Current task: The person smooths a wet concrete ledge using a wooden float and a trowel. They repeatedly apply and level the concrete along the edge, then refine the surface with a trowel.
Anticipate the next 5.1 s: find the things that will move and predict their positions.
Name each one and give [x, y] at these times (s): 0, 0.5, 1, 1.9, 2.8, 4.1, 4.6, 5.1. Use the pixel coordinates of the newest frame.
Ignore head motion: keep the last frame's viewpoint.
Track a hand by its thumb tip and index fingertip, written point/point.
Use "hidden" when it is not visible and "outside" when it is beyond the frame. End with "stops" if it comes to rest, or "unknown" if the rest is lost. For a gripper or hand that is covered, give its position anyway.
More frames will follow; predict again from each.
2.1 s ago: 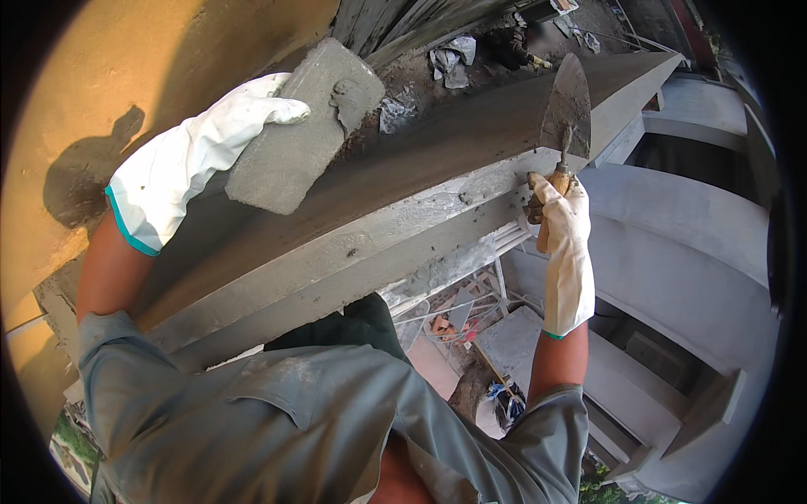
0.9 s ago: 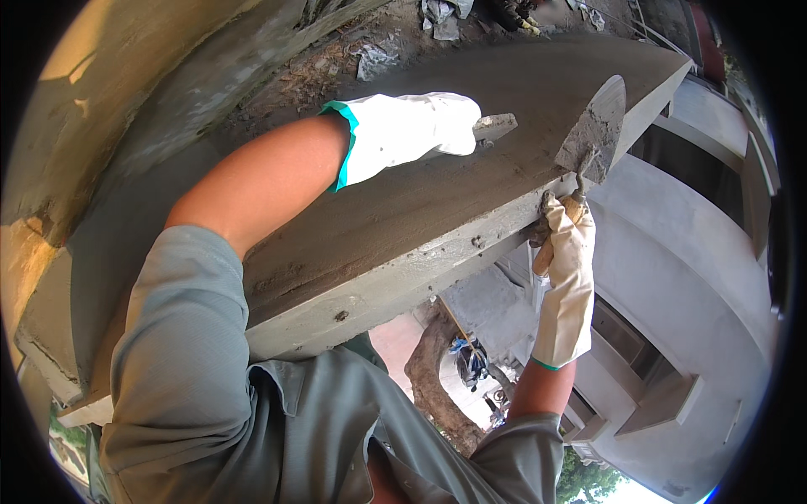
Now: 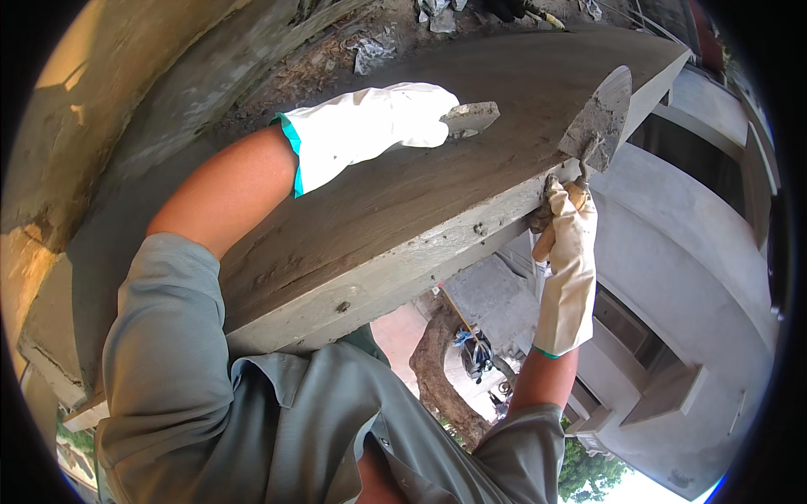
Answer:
rectangular cement-coated float: [462, 121] [464, 151] [486, 165] [348, 176] [266, 195] [257, 241] [203, 338] [226, 293]
left hand: [438, 132]/[446, 121] [430, 171]/[459, 136] [442, 173]/[467, 133] [311, 196]/[345, 157] [246, 217]/[257, 178] [232, 273]/[235, 217] [186, 359]/[191, 302] [225, 320]/[230, 258]
right hand: [551, 180]/[551, 176] [553, 180]/[553, 179] [557, 179]/[556, 175] [561, 179]/[558, 175] [567, 175]/[562, 178] stops

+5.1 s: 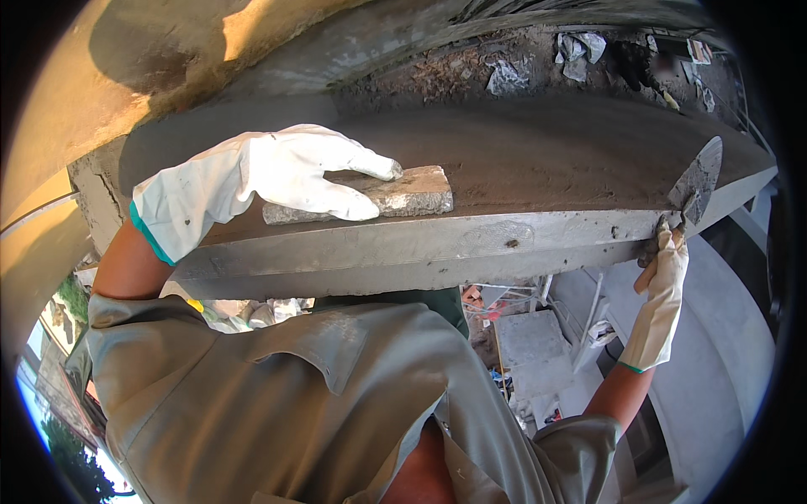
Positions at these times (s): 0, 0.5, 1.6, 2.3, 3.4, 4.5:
rectangular cement-coated float: [372, 197] [436, 173] [397, 164] [468, 164] [402, 177] [572, 170]
left hand: [365, 216]/[385, 171] [438, 183]/[440, 157] [422, 162]/[410, 151] [488, 170]/[478, 148] [425, 181]/[420, 161] [606, 179]/[590, 155]

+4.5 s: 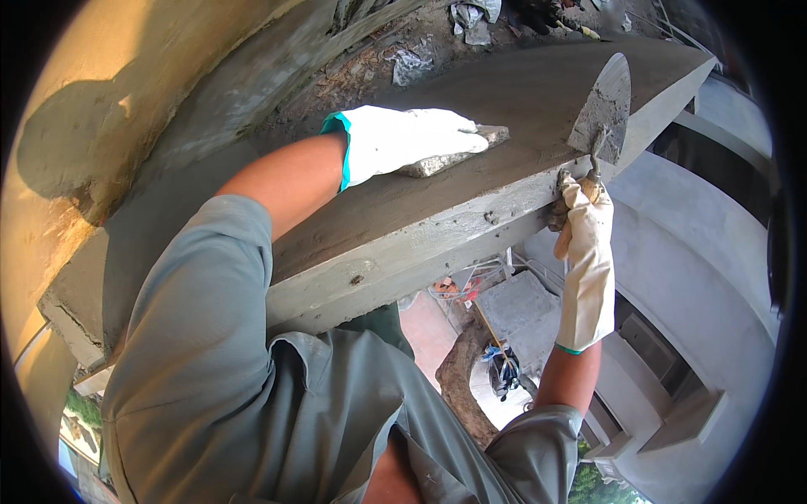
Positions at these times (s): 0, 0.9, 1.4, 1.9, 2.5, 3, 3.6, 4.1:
rectangular cement-coated float: [451, 154] [390, 203] [469, 187] [178, 288] [212, 264] [144, 152] [453, 270] [384, 229]
pointed trowel with wooden handle: [601, 123] [604, 126] [608, 124] [613, 124] [595, 146] [555, 221] [489, 277] [445, 250]
left hand: [489, 150]/[473, 128] [394, 214]/[397, 173] [493, 200]/[486, 149] [191, 288]/[191, 264] [190, 274]/[215, 220] [123, 154]/[125, 107] [444, 276]/[448, 263] [380, 233]/[382, 227]
right hand: [565, 173]/[567, 179] [566, 176]/[566, 176] [575, 171]/[571, 177] [577, 166]/[574, 168] [561, 157]/[562, 161] [575, 170]/[572, 172] [467, 284]/[466, 288] [429, 254]/[427, 260]

